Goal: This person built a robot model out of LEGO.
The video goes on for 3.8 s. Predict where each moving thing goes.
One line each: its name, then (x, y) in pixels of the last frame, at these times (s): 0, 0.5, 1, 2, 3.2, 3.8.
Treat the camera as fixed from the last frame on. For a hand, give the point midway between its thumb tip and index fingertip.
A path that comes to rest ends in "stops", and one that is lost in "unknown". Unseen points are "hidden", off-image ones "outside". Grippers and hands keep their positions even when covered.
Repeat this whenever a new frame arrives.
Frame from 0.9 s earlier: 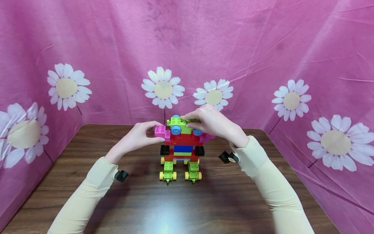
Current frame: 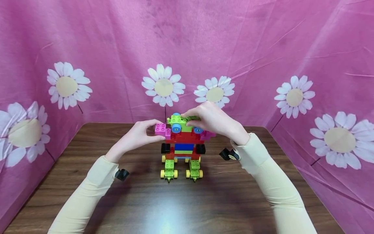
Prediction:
right hand: (187, 123) (187, 123) (187, 123) (188, 121) (216, 114) unknown

